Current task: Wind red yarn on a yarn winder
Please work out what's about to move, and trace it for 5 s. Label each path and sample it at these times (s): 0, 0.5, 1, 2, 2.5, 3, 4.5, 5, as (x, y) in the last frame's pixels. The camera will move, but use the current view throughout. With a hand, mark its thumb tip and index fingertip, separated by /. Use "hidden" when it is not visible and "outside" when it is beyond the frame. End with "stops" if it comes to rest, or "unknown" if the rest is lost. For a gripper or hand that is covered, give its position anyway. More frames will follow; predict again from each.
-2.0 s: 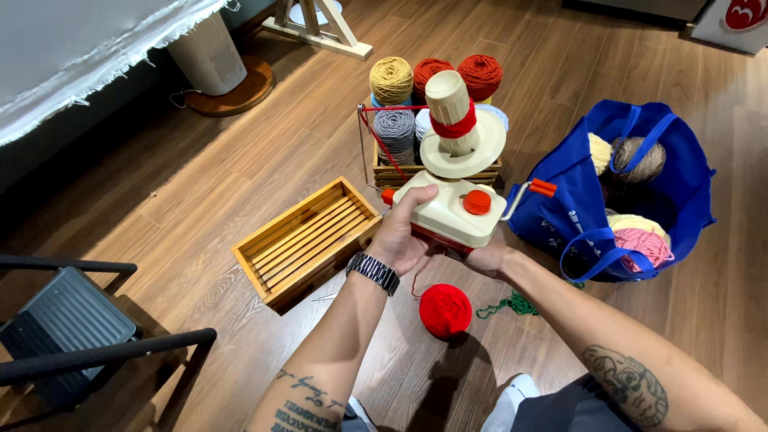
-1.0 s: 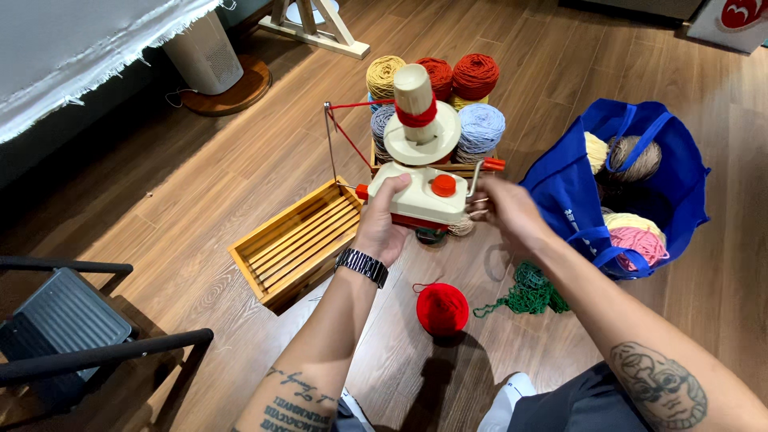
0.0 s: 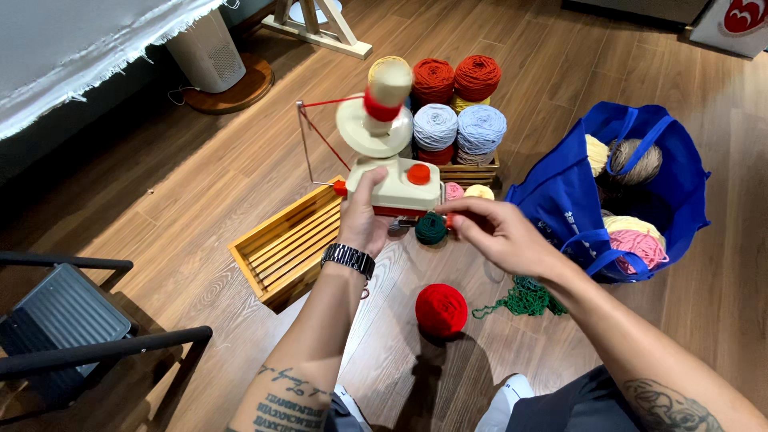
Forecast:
cream and red yarn winder: (386, 161) (413, 175) (392, 166) (392, 170) (408, 175) (411, 177) (402, 174) (420, 177)
left hand: (389, 169)/(380, 168) (412, 183)/(405, 180) (384, 173)/(378, 173) (392, 178)/(385, 179) (407, 183)/(390, 185) (406, 185)/(397, 182) (402, 182)/(389, 187) (423, 181)/(409, 186)
right hand: (455, 220)/(437, 208) (479, 181)/(479, 176) (444, 227)/(442, 223) (450, 221)/(449, 213) (479, 188)/(478, 183) (466, 197)/(466, 194) (465, 214)/(465, 208) (481, 188)/(486, 179)

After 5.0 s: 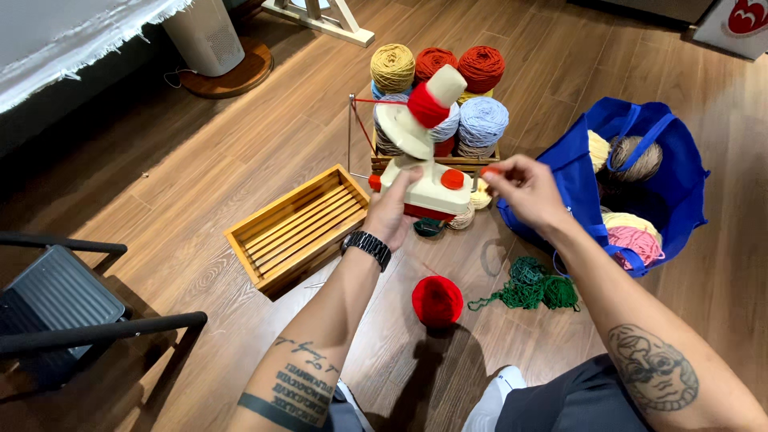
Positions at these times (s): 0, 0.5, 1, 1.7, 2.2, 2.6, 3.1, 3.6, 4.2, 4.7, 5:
cream and red yarn winder: (421, 166) (412, 155) (430, 157) (417, 152) (445, 159) (412, 158) (432, 163) (425, 162) (434, 165) (410, 161) (424, 160)
left hand: (425, 168)/(410, 174) (419, 156)/(395, 168) (431, 162)/(416, 171) (413, 160)/(395, 168) (442, 167)/(420, 172) (415, 161)/(384, 171) (434, 175)/(410, 176) (427, 165)/(402, 173) (433, 172)/(410, 179) (416, 165)/(392, 175) (423, 168)/(412, 175)
right hand: (482, 179)/(488, 170) (476, 214)/(474, 207) (495, 170)/(497, 161) (462, 218)/(462, 211) (514, 155)/(518, 146) (474, 211)/(478, 198) (487, 188)/(492, 172) (497, 175)/(505, 157) (483, 190)/(487, 176) (471, 219)/(468, 207) (480, 197)/(480, 187)

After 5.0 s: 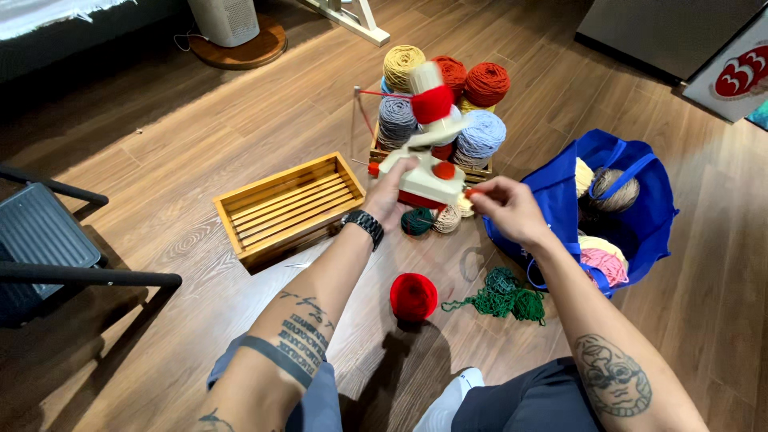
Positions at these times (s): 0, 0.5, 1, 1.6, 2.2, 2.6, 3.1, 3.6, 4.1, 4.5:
cream and red yarn winder: (425, 154) (418, 155) (446, 164) (425, 158) (419, 161) (431, 166) (425, 164) (418, 157) (427, 164) (427, 161)
left hand: (424, 159)/(411, 166) (422, 160)/(393, 166) (440, 172)/(418, 173) (424, 159)/(409, 163) (422, 166)/(394, 170) (430, 172)/(409, 174) (422, 169)/(394, 172) (420, 163)/(405, 168) stops
right hand: (472, 197)/(473, 188) (464, 210)/(464, 202) (498, 174)/(503, 165) (457, 223)/(460, 216) (467, 212)/(466, 204) (475, 206)/(477, 199) (473, 206)/(473, 197) (455, 225)/(455, 216) (492, 173)/(498, 163) (449, 235)/(453, 225)

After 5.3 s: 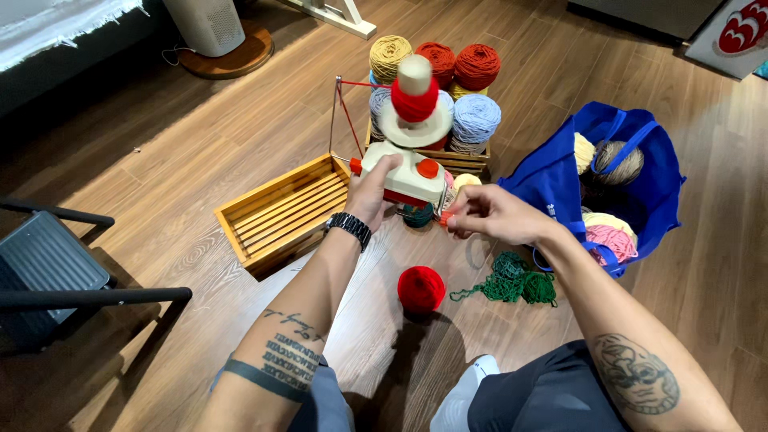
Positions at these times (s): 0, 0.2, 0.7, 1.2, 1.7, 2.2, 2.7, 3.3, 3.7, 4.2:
cream and red yarn winder: (408, 151) (415, 150) (413, 149) (423, 148) (398, 144) (426, 150) (404, 144) (415, 143) (420, 142) (417, 149)
left hand: (409, 158)/(385, 163) (414, 158)/(395, 162) (417, 150)/(388, 156) (417, 156)/(397, 160) (398, 148)/(376, 156) (418, 155)/(395, 161) (405, 151)/(388, 157) (412, 154)/(387, 159) (416, 153)/(397, 160) (415, 159)/(390, 165)
right hand: (446, 223)/(446, 216) (455, 206)/(456, 199) (479, 169)/(482, 160) (473, 171)/(476, 161) (446, 212)/(447, 206) (489, 153)/(494, 144) (446, 201)/(447, 194) (493, 161)/(496, 152) (461, 197)/(461, 187) (479, 175)/(483, 164)

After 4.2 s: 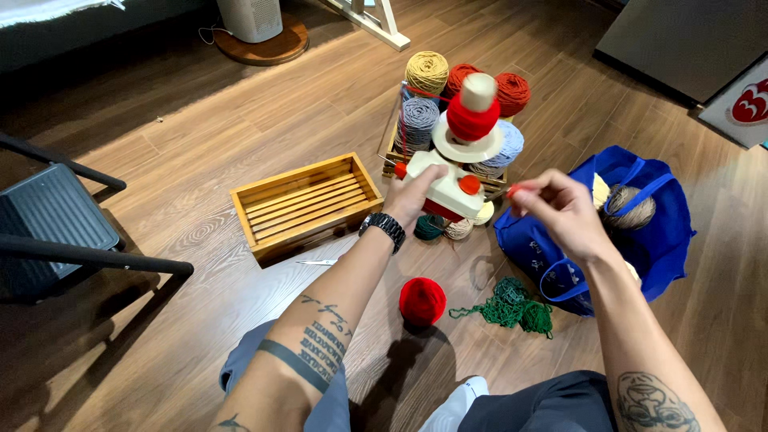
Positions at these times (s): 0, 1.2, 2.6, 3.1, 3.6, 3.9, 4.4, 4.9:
cream and red yarn winder: (454, 162) (438, 151) (454, 160) (431, 150) (461, 169) (436, 160) (459, 169) (440, 161)
left hand: (452, 171)/(422, 174) (436, 156)/(406, 165) (456, 164)/(433, 169) (433, 157)/(404, 166) (460, 175)/(426, 176) (444, 163)/(411, 169) (456, 176)/(427, 178) (440, 164)/(415, 170)
right hand: (511, 196)/(515, 186) (466, 227)/(466, 222) (518, 180)/(523, 173) (469, 224)/(471, 217) (512, 184)/(519, 175) (476, 225)/(479, 215) (508, 189)/(517, 180) (464, 236)/(466, 227)

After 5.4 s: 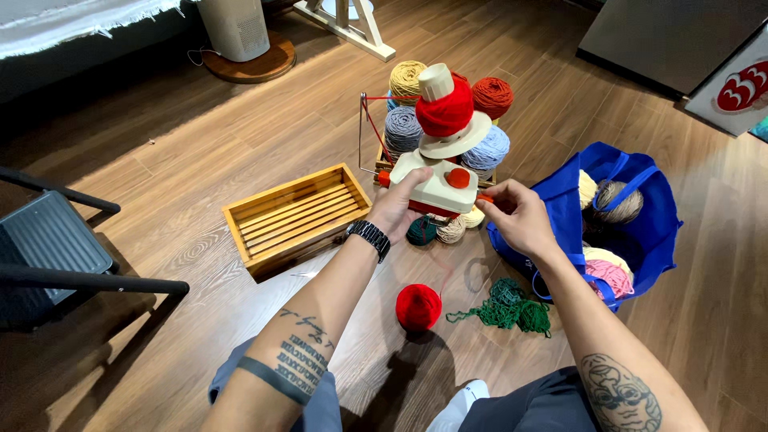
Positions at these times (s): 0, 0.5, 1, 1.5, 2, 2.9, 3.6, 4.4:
cream and red yarn winder: (440, 161) (439, 162) (465, 180) (467, 184) (460, 176) (457, 168) (473, 172) (468, 171)
left hand: (437, 167)/(419, 177) (434, 166)/(428, 173) (452, 190)/(453, 193) (454, 191)/(439, 163) (451, 181)/(433, 164) (450, 175)/(434, 167) (460, 173)/(437, 148) (460, 183)/(449, 156)
right hand: (476, 204)/(482, 191) (512, 195)/(510, 175) (475, 234)/(466, 204) (490, 255)/(478, 235) (462, 239)/(451, 230) (460, 244)/(451, 204) (491, 184)/(478, 190) (463, 243)/(452, 222)

